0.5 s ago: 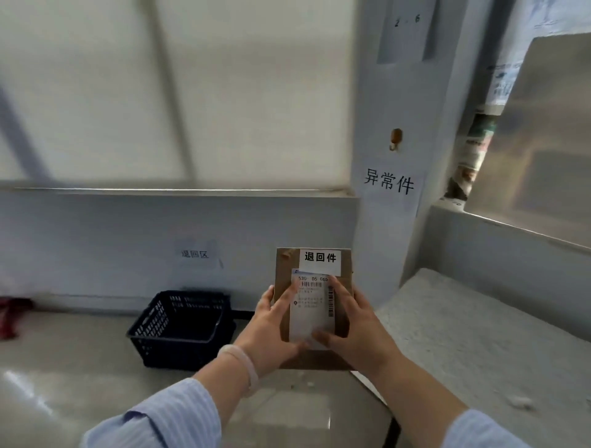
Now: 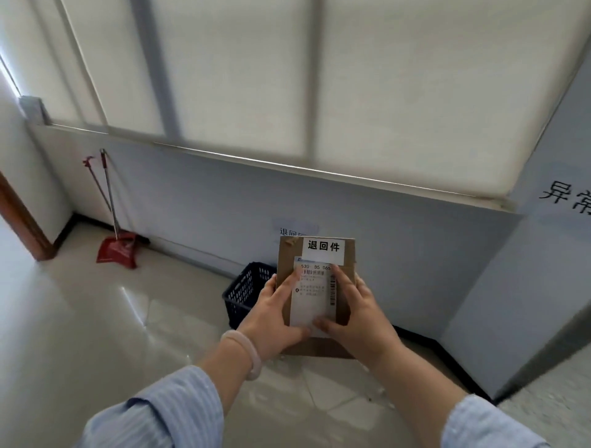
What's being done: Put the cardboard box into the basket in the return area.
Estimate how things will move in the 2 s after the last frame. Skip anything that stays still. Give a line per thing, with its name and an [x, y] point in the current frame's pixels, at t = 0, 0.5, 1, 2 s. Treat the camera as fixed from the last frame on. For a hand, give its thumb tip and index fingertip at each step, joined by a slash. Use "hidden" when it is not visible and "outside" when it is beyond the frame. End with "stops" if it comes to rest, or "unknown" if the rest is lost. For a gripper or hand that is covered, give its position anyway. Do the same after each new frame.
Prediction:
cardboard box with white labels: [316, 296] [256, 221] [237, 211] [269, 285]
left hand: [311, 327]/[301, 267] [258, 237]/[247, 202] [231, 223]/[234, 200] [263, 291]/[269, 276]
right hand: [314, 320]/[334, 262] [254, 234]/[268, 200] [233, 220]/[248, 196] [267, 291]/[280, 278]

